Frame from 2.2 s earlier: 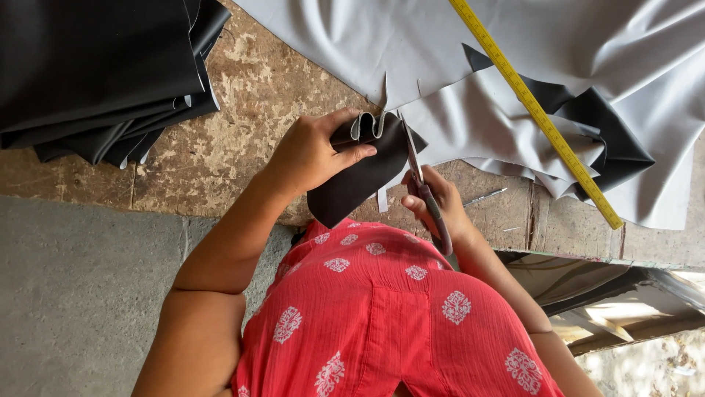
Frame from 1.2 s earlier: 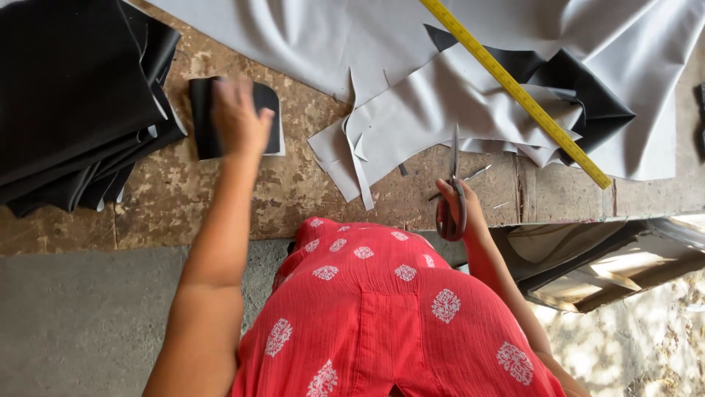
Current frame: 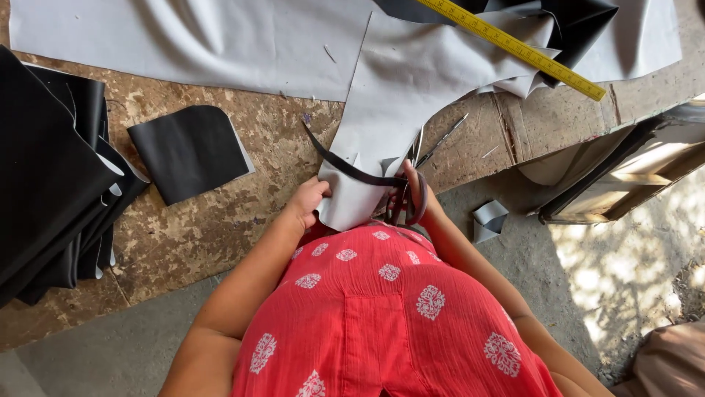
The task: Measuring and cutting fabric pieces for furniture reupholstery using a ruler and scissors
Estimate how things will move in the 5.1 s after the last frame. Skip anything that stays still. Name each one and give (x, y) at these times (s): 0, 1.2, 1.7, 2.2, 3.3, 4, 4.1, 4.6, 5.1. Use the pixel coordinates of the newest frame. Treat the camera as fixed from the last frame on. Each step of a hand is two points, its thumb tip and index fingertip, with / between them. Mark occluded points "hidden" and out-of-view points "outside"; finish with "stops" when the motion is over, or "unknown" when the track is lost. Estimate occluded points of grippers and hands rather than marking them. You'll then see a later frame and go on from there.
metal scissors with dark handles: (409, 185) (422, 147) (425, 121) (424, 98) (395, 174) (392, 173) (393, 174) (391, 162) (388, 162)
grey-backed rectangular vinyl piece: (372, 138) (361, 146) (357, 144) (340, 152) (273, 172) (282, 183) (281, 184) (282, 191) (277, 196)
thin black vinyl strip: (350, 169) (349, 173) (349, 170) (344, 175) (260, 201) stops
left hand: (329, 194)/(334, 183) (330, 205)/(326, 185) (327, 207)/(323, 184) (312, 212)/(308, 188) (353, 141)/(355, 136) (369, 159)/(371, 155) (371, 160)/(373, 155) (373, 171)/(375, 169) (371, 168)/(369, 164)
right hand: (406, 159)/(395, 178) (421, 121)/(420, 135) (413, 84)/(416, 102) (416, 62)/(413, 89) (376, 166)/(388, 178) (370, 160)/(382, 170) (374, 162)/(386, 178) (375, 148)/(383, 159) (367, 150)/(379, 160)

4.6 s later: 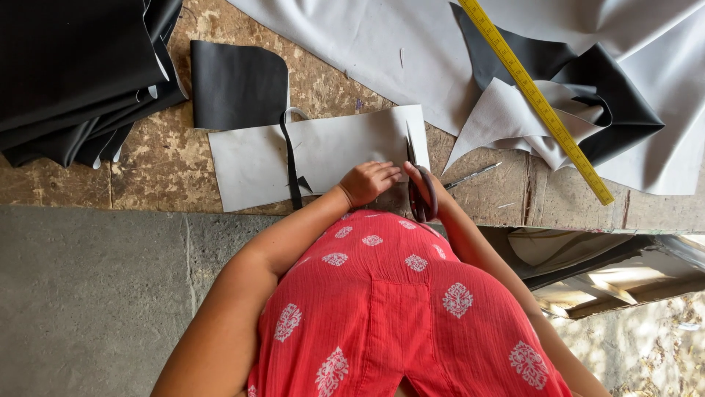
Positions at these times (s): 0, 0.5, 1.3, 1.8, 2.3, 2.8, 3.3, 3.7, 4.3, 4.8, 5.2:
metal scissors with dark handles: (418, 176) (417, 175) (422, 165) (472, 150) (499, 172) (487, 180) (458, 180) (470, 204) stops
grey-backed rectangular vinyl piece: (317, 156) (315, 157) (316, 158) (324, 159) (299, 118) (340, 116) (345, 126) (409, 171) (429, 179) (413, 179) (383, 170)
left hand: (396, 178)/(399, 177) (397, 174)/(397, 170) (398, 182)/(401, 178) (416, 141)/(431, 136) (222, 129)/(213, 127) (320, 116)/(286, 90) (320, 125)/(316, 115) (361, 160)/(364, 145) (384, 167)/(376, 137) (361, 146)/(375, 119) (351, 143)/(340, 115)
right hand: (405, 159)/(407, 173) (399, 157)/(404, 172) (414, 144)/(417, 165) (489, 116)/(468, 132) (511, 155)/(490, 162) (482, 166)/(478, 174) (447, 189)/(464, 175) (498, 177)/(481, 156) (486, 177)/(502, 168) (478, 165)/(494, 156) (423, 141)/(422, 135)

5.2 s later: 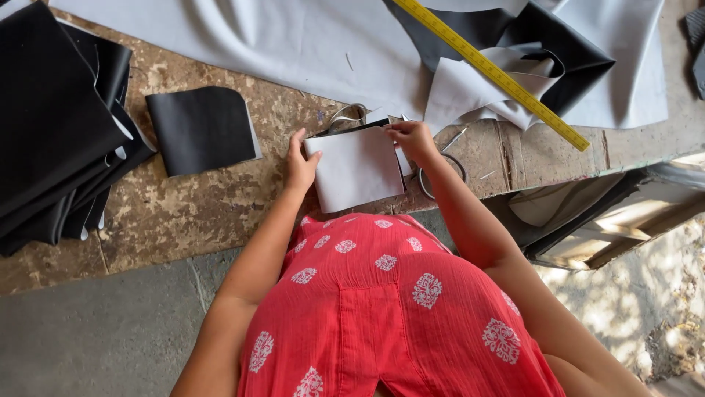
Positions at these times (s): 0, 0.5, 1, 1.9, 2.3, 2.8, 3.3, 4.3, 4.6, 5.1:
metal scissors with dark handles: (441, 174) (441, 174) (441, 174) (441, 174) (421, 154) (416, 156) (405, 163) (400, 166) (400, 164) (430, 149)
grey-backed rectangular vinyl piece: (357, 168) (355, 162) (358, 160) (363, 143) (362, 135) (367, 134) (370, 139) (337, 159) (335, 165) (319, 151)
left hand: (320, 149)/(302, 126) (316, 154)/(305, 133) (327, 152)/(318, 145) (349, 132)/(333, 117) (345, 127)/(322, 116) (345, 121)/(324, 111) (346, 125)/(326, 112) (321, 136)/(319, 115) (324, 142)/(322, 122) (311, 126)/(300, 102)
right hand: (387, 130)/(385, 125) (385, 118)/(388, 115) (382, 117)/(388, 114) (394, 98)/(401, 94) (426, 181)/(434, 152) (407, 168)/(399, 150) (391, 170)/(391, 148) (389, 189)/(388, 167) (387, 193)/(387, 163) (409, 160)/(424, 149)

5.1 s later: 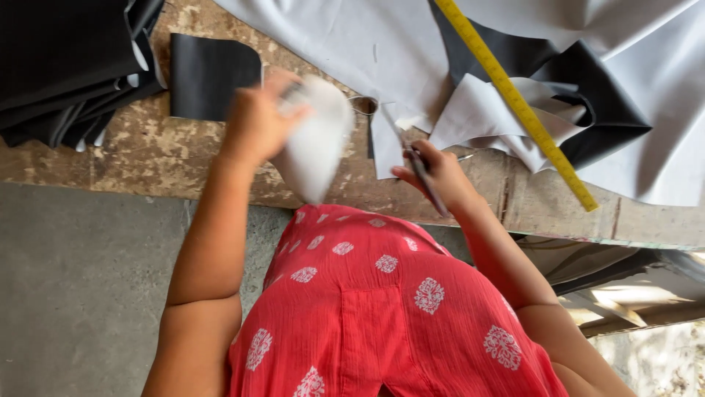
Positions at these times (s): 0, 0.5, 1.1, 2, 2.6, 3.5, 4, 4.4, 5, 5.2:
metal scissors with dark handles: (416, 165) (428, 138) (428, 138) hidden hidden hidden hidden hidden hidden hidden
long yellow ruler: (513, 99) (499, 97) (594, 232) outside outside hidden hidden outside outside outside
grey-backed rectangular vinyl piece: (315, 138) (235, 92) (235, 92) hidden hidden hidden hidden hidden hidden hidden
black padded seat with wooden base: (628, 292) (628, 292) (628, 292) (628, 292) (628, 292) (628, 292) (628, 292) (673, 345) outside outside
worn cushion with silver foam wrapping: hidden hidden hidden outside outside outside outside outside (696, 356) (697, 357)
left hand: (305, 109)/(300, 83) (259, 208)/(245, 197) (352, 260)/(355, 251) (699, 334)/(698, 330) outside outside outside outside (682, 366)/(702, 361) (691, 372)/(702, 362)
right hand: (394, 171)/(413, 165) (473, 110)/(498, 85) (549, 262)/(573, 236) outside outside unknown

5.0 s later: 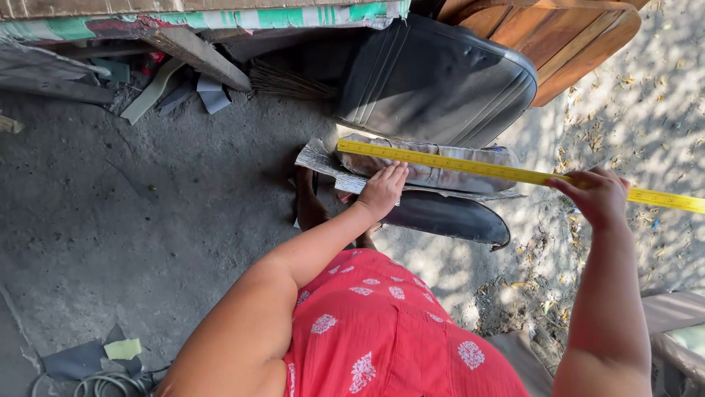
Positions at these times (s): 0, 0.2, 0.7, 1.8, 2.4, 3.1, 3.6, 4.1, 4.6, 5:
long yellow ruler: (529, 176) (532, 178) (548, 188) (540, 189) (552, 183) (510, 156) (381, 151) (267, 117) (108, 10) outside
black padded seat with wooden base: (441, 218) (441, 218) (441, 218) (441, 218) (441, 218) (426, 205) (421, 161) stops
worn cushion with silver foam wrapping: (419, 168) (418, 167) (410, 175) (403, 178) (403, 171) (395, 88) (395, 88) (395, 88) (395, 88) hidden
left hand: (397, 180)/(410, 167) (400, 183)/(408, 168) (396, 194)/(405, 181) (394, 198)/(405, 184) (397, 187)/(406, 176) (372, 213)/(379, 213) (260, 227)/(252, 234) (132, 325)/(136, 318) (151, 294)/(155, 295) (89, 257)/(87, 265)
right hand: (550, 181)/(563, 176) (543, 182)/(554, 180) (524, 185)/(534, 184) (520, 185)/(529, 181) (535, 177)/(537, 177) (489, 264)/(502, 258) (403, 228)/(427, 204) (319, 192)/(333, 176) (201, 111)/(200, 89) outside

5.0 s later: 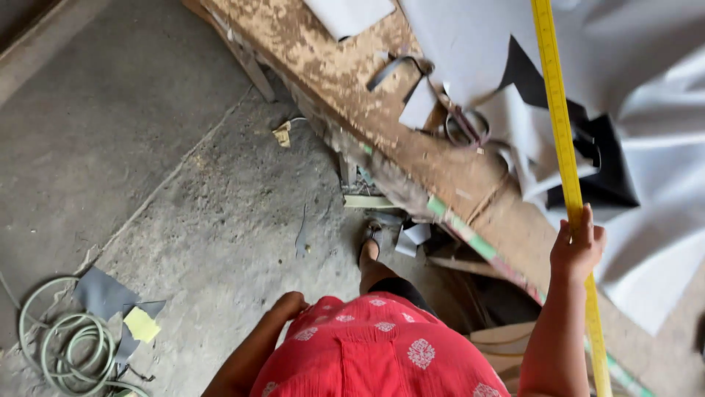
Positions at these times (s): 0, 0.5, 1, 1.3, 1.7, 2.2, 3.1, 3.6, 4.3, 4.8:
long yellow ruler: (571, 187) outside stops
black folded vinyl piece with rounded corner: hidden outside outside outside outside outside outside (365, 1) outside outside
grey-backed rectangular vinyl piece: (350, 13) (350, 13) (357, 18) (352, 37) (391, 29) (378, 27) (446, 40) (430, 61) (417, 73) (431, 77)
left hand: (308, 308)/(300, 312) (319, 137)/(319, 140) (323, 28)/(321, 5) (321, 42)/(324, 22) (362, 40)/(367, 38) (352, 2)/(354, 7) (359, 34)/(369, 30) (397, 53)/(397, 62) outside outside
right hand: (567, 221)/(590, 205) (498, 53)/(503, 42) (418, 51)/(427, 39) (478, 119)/(493, 111) (418, 51)/(448, 32) (387, 33)/(396, 22) (467, 36)/outside (427, 47)/(421, 59) (383, 71)/(416, 63) (404, 62)/(415, 65)

